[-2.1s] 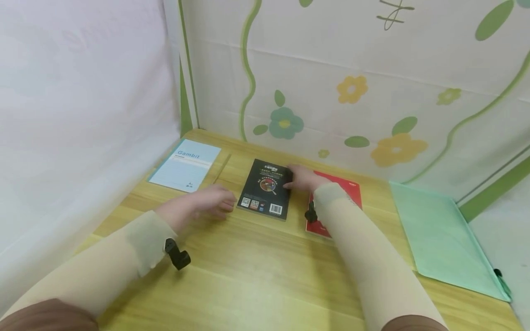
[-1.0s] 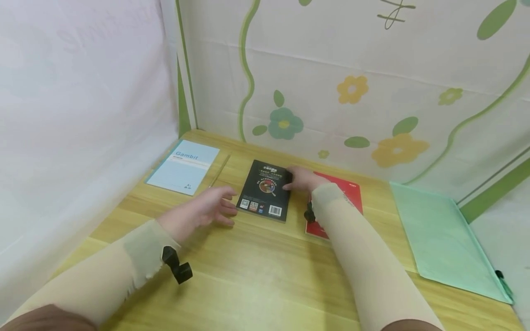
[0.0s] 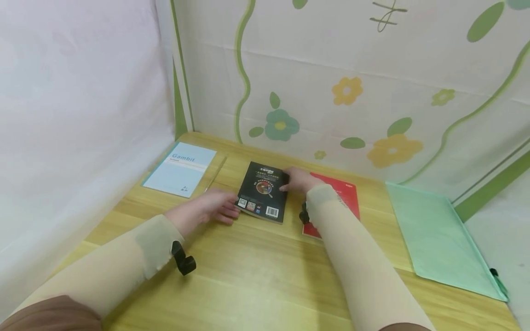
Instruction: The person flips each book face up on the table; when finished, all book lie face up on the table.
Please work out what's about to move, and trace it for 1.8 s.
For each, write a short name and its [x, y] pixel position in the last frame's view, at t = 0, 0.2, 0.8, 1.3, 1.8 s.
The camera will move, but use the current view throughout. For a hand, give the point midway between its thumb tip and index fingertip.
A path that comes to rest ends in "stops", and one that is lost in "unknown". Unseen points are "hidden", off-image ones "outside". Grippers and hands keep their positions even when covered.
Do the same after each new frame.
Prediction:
right hand: [281, 180] [281, 181] [283, 180] [286, 176] [293, 170]

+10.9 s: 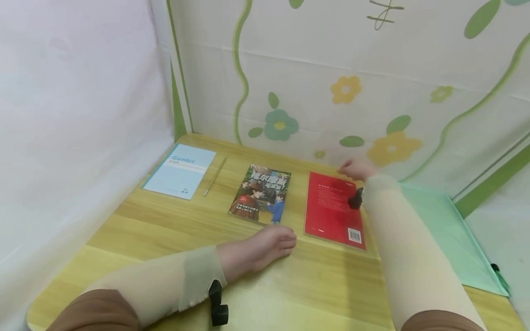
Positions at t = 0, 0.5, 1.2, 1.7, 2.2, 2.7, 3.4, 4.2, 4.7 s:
left hand: [293, 236] [304, 239] [305, 231] [304, 229] [309, 231] [310, 230] [308, 229] stops
right hand: [340, 171] [349, 186] [348, 190] [348, 190] [348, 190] [348, 190] [356, 182] [362, 178] [367, 173]

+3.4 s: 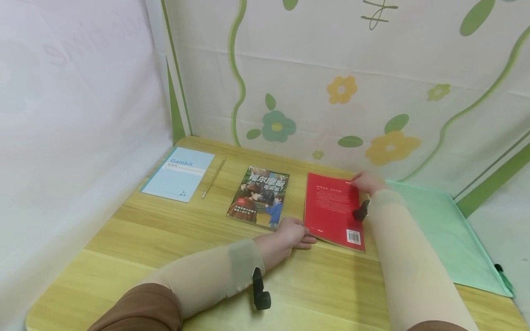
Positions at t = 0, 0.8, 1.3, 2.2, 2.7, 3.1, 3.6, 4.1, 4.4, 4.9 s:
red book: [334, 210] [334, 210] [338, 206] [342, 202] [343, 201] [343, 199] [340, 196] stops
right hand: [354, 183] [360, 178] [365, 174] [371, 167] [369, 163] [369, 159] [367, 157] [368, 157] stops

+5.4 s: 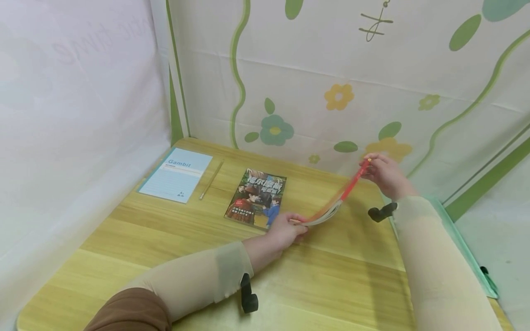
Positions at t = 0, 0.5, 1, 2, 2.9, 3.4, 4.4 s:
red book: [337, 199] [338, 196] [336, 196] [334, 202] [336, 207] [333, 212] [331, 219]
left hand: [309, 228] [311, 229] [312, 232] [323, 245] [335, 252] [341, 258] [352, 261]
right hand: [367, 161] [366, 161] [366, 160] [364, 161] [355, 161] [343, 164] [319, 176]

